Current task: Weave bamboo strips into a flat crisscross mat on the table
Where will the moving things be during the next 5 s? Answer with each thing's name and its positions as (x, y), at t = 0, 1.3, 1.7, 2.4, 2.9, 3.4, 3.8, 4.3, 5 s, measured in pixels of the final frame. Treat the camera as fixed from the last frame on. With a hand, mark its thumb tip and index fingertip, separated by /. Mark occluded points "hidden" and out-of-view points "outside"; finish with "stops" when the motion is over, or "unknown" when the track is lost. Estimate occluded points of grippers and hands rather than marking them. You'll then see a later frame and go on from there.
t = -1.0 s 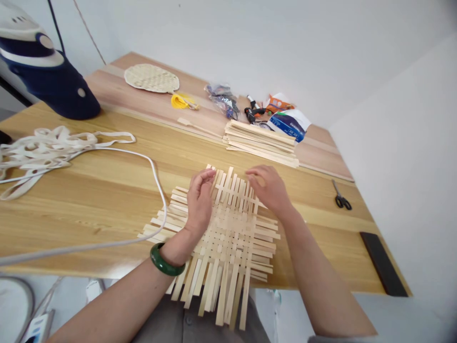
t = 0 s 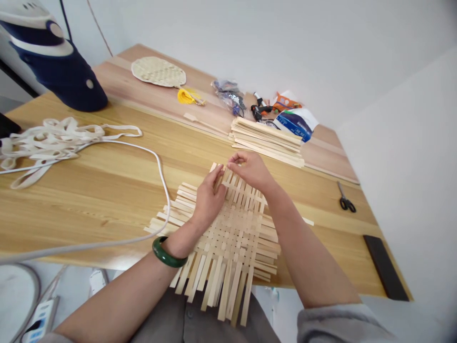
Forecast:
right hand: (229, 165)/(229, 167) (274, 204)/(271, 207) (270, 201)/(267, 204) (269, 202)/(267, 205) (271, 203)/(267, 205) (274, 206)/(273, 209) (276, 206)/(274, 210) (275, 205)/(274, 208) (271, 201)/(269, 204)

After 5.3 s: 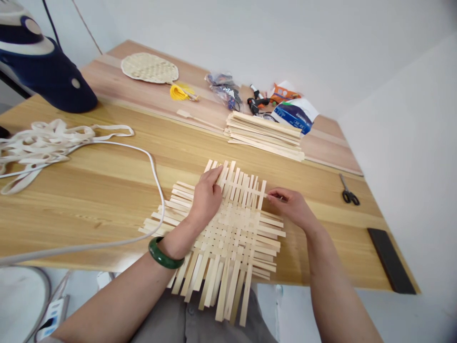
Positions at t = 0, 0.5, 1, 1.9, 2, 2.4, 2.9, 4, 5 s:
left hand: (216, 186)/(225, 167) (214, 182)/(219, 167) (214, 180)/(219, 167) (208, 173)/(211, 164) (206, 172)/(209, 164) (204, 173)/(209, 164) (206, 172)/(211, 166) stops

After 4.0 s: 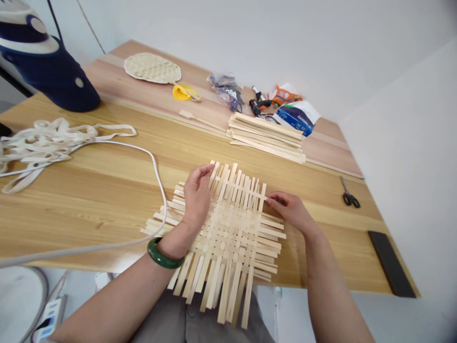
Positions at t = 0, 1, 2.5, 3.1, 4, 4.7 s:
woven bamboo mat: (226, 238) (226, 238) (228, 237) (223, 231) (224, 229) (227, 230)
single thin bamboo strip: (261, 197) (262, 198) (261, 195) (258, 189) stops
left hand: (209, 174)/(214, 168) (210, 173)/(215, 168) (209, 174)/(215, 169) (208, 173)/(213, 168) (210, 173)/(206, 177) (218, 177)/(218, 174)
right hand: (267, 199)/(265, 203) (266, 200)/(263, 201) (266, 198)/(263, 200) (264, 191)/(261, 191) (266, 195)/(265, 195) (271, 194)/(271, 199)

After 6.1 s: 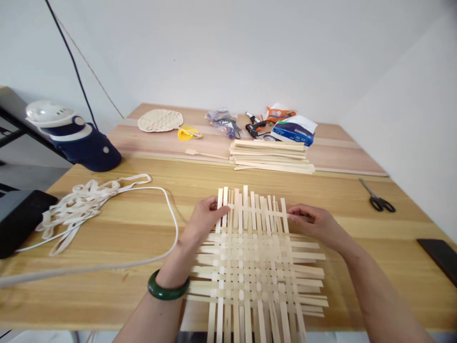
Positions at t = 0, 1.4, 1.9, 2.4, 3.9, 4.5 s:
single thin bamboo strip: (268, 212) (265, 207) (264, 207) (261, 211) (252, 214) (239, 212)
left hand: (232, 207)/(229, 207) (224, 197)/(223, 201) (227, 200)/(227, 204) (222, 205)/(229, 202) (238, 244)/(225, 213) (240, 245)/(224, 213)
right hand: (288, 216)/(287, 218) (289, 208)/(289, 212) (288, 209)/(283, 212) (294, 214)/(293, 217) (289, 219)/(281, 211) (283, 215)/(274, 212)

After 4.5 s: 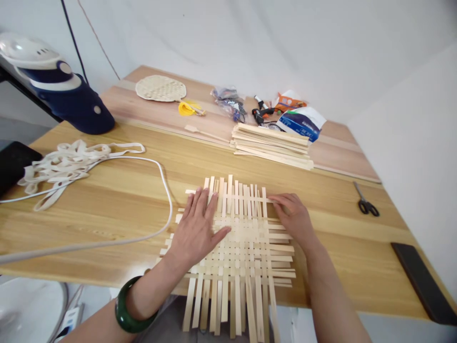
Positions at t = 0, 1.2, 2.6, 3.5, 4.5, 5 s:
woven bamboo mat: (230, 247) (230, 247) (232, 241) (230, 214) stops
single thin bamboo strip: (233, 196) (234, 200) (233, 202) (236, 185) stops
left hand: (229, 226)/(218, 195) (229, 227)/(219, 200) (231, 210)/(223, 185) (234, 201)/(229, 180) (237, 200)/(228, 184) (238, 200)/(228, 186)
right hand: (275, 203)/(267, 200) (258, 210)/(255, 202) (260, 201)/(257, 205) (252, 190)/(250, 182) (249, 190)/(248, 185) (249, 190)/(247, 187)

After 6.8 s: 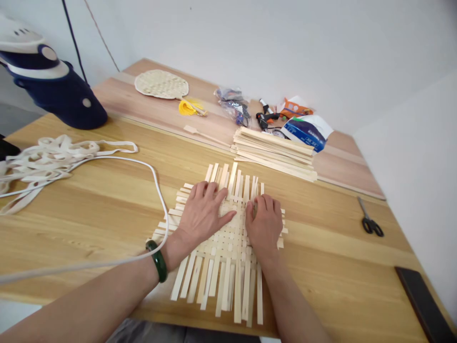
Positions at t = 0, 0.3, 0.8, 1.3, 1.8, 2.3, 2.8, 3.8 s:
left hand: (233, 211)/(225, 195) (233, 211)/(225, 196) (230, 209)/(225, 188) (219, 213)/(211, 191) (223, 216)/(214, 193) (224, 214)/(216, 194) (224, 214)/(215, 194) (217, 211)/(209, 190)
right hand: (252, 202)/(251, 202) (254, 203)/(251, 204) (254, 206)/(250, 199) (237, 207)/(237, 199) (236, 206)/(238, 198) (235, 205)/(237, 197) (235, 205)/(236, 198) (239, 207)/(240, 197)

